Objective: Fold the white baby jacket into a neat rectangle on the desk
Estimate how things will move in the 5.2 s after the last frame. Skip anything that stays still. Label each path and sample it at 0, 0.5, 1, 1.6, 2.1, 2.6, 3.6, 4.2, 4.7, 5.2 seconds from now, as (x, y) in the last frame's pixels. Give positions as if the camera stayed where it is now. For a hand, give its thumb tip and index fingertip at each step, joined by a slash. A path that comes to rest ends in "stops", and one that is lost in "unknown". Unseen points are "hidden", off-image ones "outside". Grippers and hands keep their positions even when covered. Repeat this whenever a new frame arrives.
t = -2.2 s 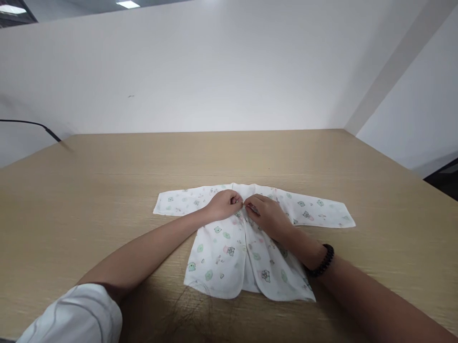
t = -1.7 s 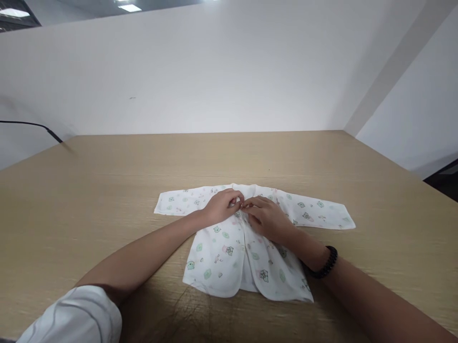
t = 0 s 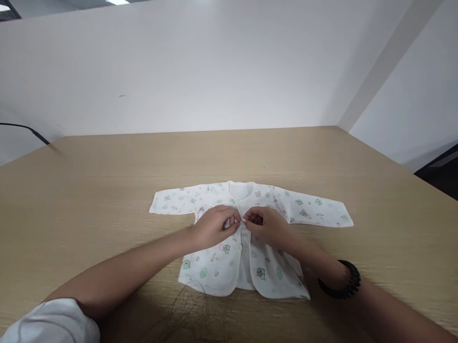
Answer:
left hand: (239, 224)/(240, 226) (240, 223)/(238, 227) (237, 222)/(235, 227) (235, 221)/(231, 229) (233, 223)/(235, 225) (237, 241)/(239, 241) (237, 248)/(235, 252) (237, 244)/(233, 254) (239, 239)/(232, 252) (238, 238)/(229, 249)
right hand: (248, 225)/(247, 228) (249, 226)/(248, 228) (247, 225)/(246, 229) (246, 223)/(246, 229) (247, 219)/(246, 224) (241, 253)/(249, 253) (248, 250)/(248, 256) (245, 249)/(244, 252) (240, 249)/(240, 250) (239, 246)/(241, 250)

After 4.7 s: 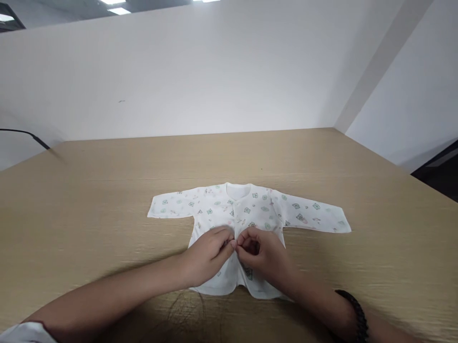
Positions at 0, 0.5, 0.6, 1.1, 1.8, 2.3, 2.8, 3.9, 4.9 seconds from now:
white patterned baby jacket: (238, 235) (237, 235) (237, 234) (238, 235) (239, 234) (239, 234) (238, 239) (233, 226) (232, 220)
left hand: (236, 241)/(230, 253) (236, 239)/(226, 251) (236, 240)/(226, 251) (234, 247)/(239, 231) (218, 210)/(211, 189) (184, 200)/(182, 195) (170, 205)/(167, 212) (175, 231)/(190, 222) (224, 228)/(228, 204)
right hand: (238, 251)/(238, 252) (237, 248)/(239, 251) (237, 247)/(240, 251) (243, 243)/(240, 247) (263, 212)/(264, 192) (296, 202)/(305, 205) (319, 201)/(311, 210) (307, 216)/(328, 226) (251, 234)/(246, 208)

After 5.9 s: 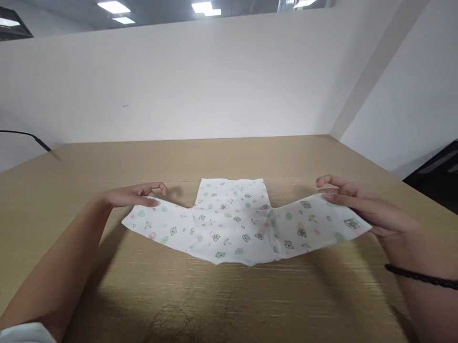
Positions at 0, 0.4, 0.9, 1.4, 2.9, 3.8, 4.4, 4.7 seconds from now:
left hand: (158, 205)/(163, 199) (158, 196)/(165, 187) (173, 194)/(179, 178) (224, 219)/(228, 211) (220, 256)/(237, 218) (216, 255)/(232, 223) (199, 238)/(203, 239) (203, 249)/(212, 240)
right hand: (315, 202)/(303, 197) (246, 234)/(235, 219) (239, 251)/(233, 220) (242, 232)/(245, 217) (248, 227)/(242, 214) (243, 250)/(239, 217) (263, 252)/(262, 256) (268, 237)/(267, 245)

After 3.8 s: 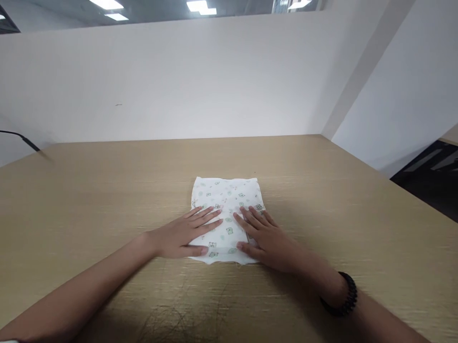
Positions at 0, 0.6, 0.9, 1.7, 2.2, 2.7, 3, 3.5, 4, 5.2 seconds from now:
white patterned baby jacket: (228, 219) (227, 212) (227, 211) (227, 215) (228, 215) stops
left hand: (210, 253)/(227, 222) (193, 236)/(198, 238) (197, 247)/(207, 239) (191, 241)/(207, 227) (195, 213)/(198, 221) (202, 212)/(200, 198) (199, 213)/(190, 186) (194, 219)/(198, 207) (192, 207)/(198, 196) (221, 217)/(219, 199)
right hand: (237, 248)/(233, 215) (256, 249)/(256, 253) (261, 235)/(260, 242) (272, 232)/(258, 228) (271, 221)/(262, 221) (255, 204)/(254, 201) (255, 202)/(255, 197) (253, 202)/(257, 189) (257, 202)/(252, 189) (231, 220)/(241, 197)

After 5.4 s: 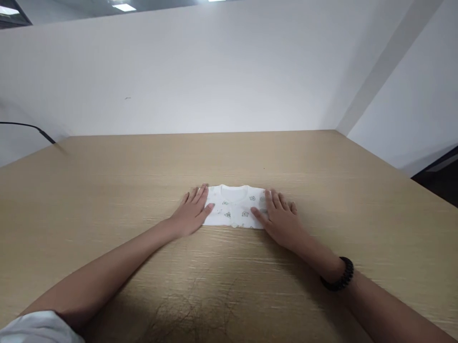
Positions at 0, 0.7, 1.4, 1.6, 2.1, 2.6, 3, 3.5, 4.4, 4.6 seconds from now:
left hand: (213, 205)/(208, 190) (203, 205)/(198, 208) (210, 210)/(212, 196) (211, 215)/(216, 201) (205, 222)/(200, 217) (205, 224)/(195, 219) (205, 225)/(191, 222) (206, 225)/(191, 220) (202, 221)/(193, 219) (205, 217)/(193, 220)
right hand: (254, 210)/(266, 193) (269, 207)/(275, 212) (255, 213)/(255, 194) (252, 221)/(251, 200) (258, 213)/(260, 196) (257, 214)/(259, 197) unknown

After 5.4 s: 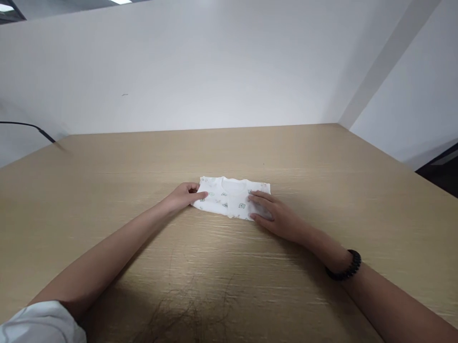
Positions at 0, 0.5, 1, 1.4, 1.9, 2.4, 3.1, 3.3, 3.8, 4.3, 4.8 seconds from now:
white patterned baby jacket: (233, 198) (232, 201) (231, 202) (229, 205) (228, 207) (229, 208) (227, 211) stops
left hand: (211, 195)/(206, 196) (207, 192)/(203, 191) (202, 199)/(200, 178) (208, 195)/(204, 182) (208, 195)/(200, 185) (207, 191)/(195, 184) (207, 192)/(199, 195) (201, 189)/(198, 189) (209, 206)/(208, 191) (195, 199)/(191, 201) (196, 201)/(192, 200)
right hand: (253, 215)/(248, 199) (256, 218)/(250, 204) (257, 221)/(248, 206) (259, 197)/(264, 183) (259, 199)/(263, 185) (262, 195)/(261, 187) (265, 193)/(263, 195) (265, 193)/(266, 181) (247, 214)/(251, 191) (260, 203)/(259, 197) (260, 197)/(263, 196)

